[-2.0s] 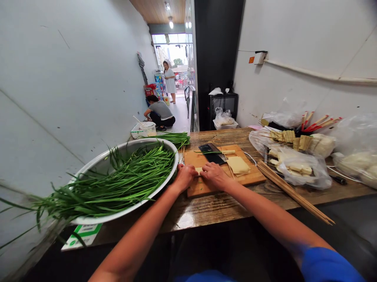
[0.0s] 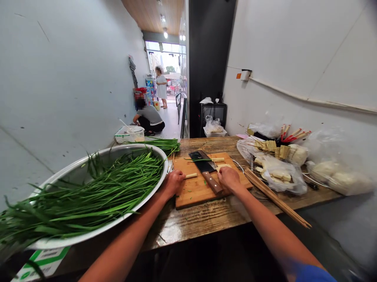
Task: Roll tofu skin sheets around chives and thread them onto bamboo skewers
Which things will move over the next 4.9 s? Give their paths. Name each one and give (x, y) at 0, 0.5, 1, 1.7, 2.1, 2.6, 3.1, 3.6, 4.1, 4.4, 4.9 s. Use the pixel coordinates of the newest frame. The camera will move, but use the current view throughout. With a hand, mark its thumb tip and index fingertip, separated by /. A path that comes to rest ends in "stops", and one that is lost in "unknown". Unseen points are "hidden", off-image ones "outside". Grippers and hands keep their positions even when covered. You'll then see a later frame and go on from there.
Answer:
bamboo skewer with tofu-chive rolls: (216, 161) (220, 153) (201, 199) (195, 195) (195, 193) (194, 192) (194, 191) (192, 189) (191, 184) stops
right hand: (219, 173)/(221, 175) (227, 171)/(225, 168) (214, 230)/(207, 219) (205, 223)/(200, 212) (204, 221)/(199, 211) (202, 220)/(198, 211) (202, 216)/(197, 210) (200, 213)/(195, 212) (196, 205)/(193, 206) (195, 203)/(192, 205) (195, 202)/(192, 201)

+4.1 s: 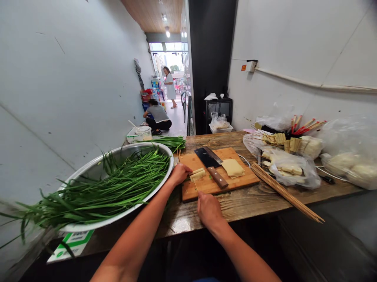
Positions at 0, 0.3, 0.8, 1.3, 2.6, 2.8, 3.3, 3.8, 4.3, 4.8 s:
bamboo skewer with tofu-chive rolls: (196, 178) (196, 177) (196, 177) (196, 177) (237, 158) stops
tofu skin roll with chives: (197, 171) (197, 171) (196, 171) (196, 170) (237, 155) stops
tofu skin sheet: hidden hidden hidden hidden (230, 166) (230, 165) (230, 164) (194, 160) (190, 185) (190, 185)
left hand: (189, 173)/(194, 173) (190, 173)/(194, 173) (188, 171)/(193, 172) (189, 173)/(193, 173) (192, 185)/(198, 179) (192, 187)/(198, 182) (190, 191)/(196, 186) (180, 204)/(187, 197) (162, 228)/(175, 216) (122, 190)/(123, 195)
right hand: (202, 198)/(199, 199) (200, 196)/(198, 197) (200, 195)/(198, 194) (200, 194)/(197, 194) (240, 162)/(239, 164) (235, 169)/(235, 165) (236, 163)/(236, 167) (200, 164)/(202, 167) (198, 191)/(199, 192) (153, 178)/(151, 178)

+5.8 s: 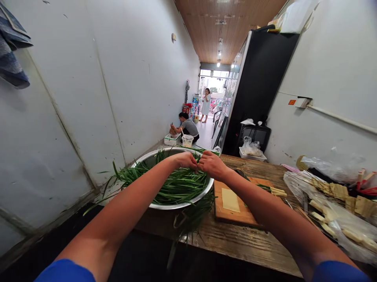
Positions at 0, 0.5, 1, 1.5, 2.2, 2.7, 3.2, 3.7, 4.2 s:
small bunch of chive strands: (197, 159) (198, 138) (208, 154) (208, 156) (211, 162) (211, 165) (224, 167) (258, 180) (246, 189)
left hand: (199, 171)/(196, 172) (199, 146)/(197, 150) (206, 162)/(205, 165) (208, 162)/(206, 165) (212, 170)/(207, 172) (211, 170)/(207, 173) (225, 172)/(223, 176) (256, 182)/(254, 184) (247, 190)/(245, 190)
right hand: (199, 166)/(200, 168) (195, 181)/(197, 185) (217, 156)/(210, 142) (215, 163)/(208, 151) (217, 167)/(210, 156) (219, 167)/(217, 170) (225, 171)/(225, 172) (264, 184)/(262, 187) (249, 187)/(247, 188)

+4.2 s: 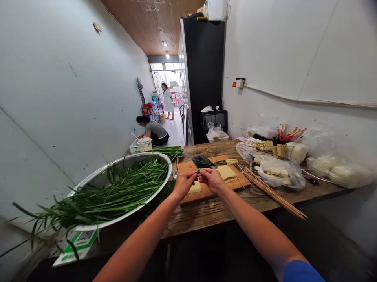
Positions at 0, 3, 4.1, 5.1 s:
small bunch of chive strands: (198, 173) (194, 188) (195, 188) hidden
left hand: (198, 174)/(200, 174) (194, 189)/(195, 193) (193, 188)/(195, 192) (189, 189)/(192, 187)
right hand: (199, 171)/(199, 172) (199, 187)/(197, 187) (198, 188)/(201, 192) (200, 187)/(198, 188)

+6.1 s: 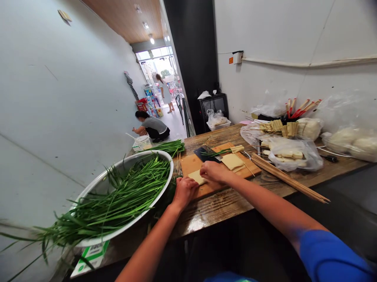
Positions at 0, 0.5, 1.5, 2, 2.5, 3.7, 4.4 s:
left hand: (198, 184)/(200, 189) (198, 183)/(199, 185) (197, 183)/(197, 188) (197, 184)/(198, 184) (197, 182)/(198, 187) (196, 183)/(198, 178) (198, 184)/(196, 174)
right hand: (203, 178)/(203, 179) (202, 183)/(205, 184) (202, 180)/(203, 181) (202, 180)/(203, 182) (202, 179)/(200, 181) (201, 181)/(198, 178) (199, 180)/(195, 174)

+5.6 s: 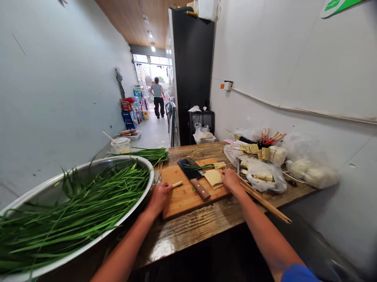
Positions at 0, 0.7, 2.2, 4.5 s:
bamboo skewer with tofu-chive rolls: (219, 166) (218, 159) (179, 201) (178, 199)
tofu skin roll with chives: (219, 164) (217, 157) (179, 197) (178, 194)
right hand: (222, 175)/(222, 176) (221, 165)/(221, 167) (180, 214)/(179, 215) (178, 210)/(177, 210)

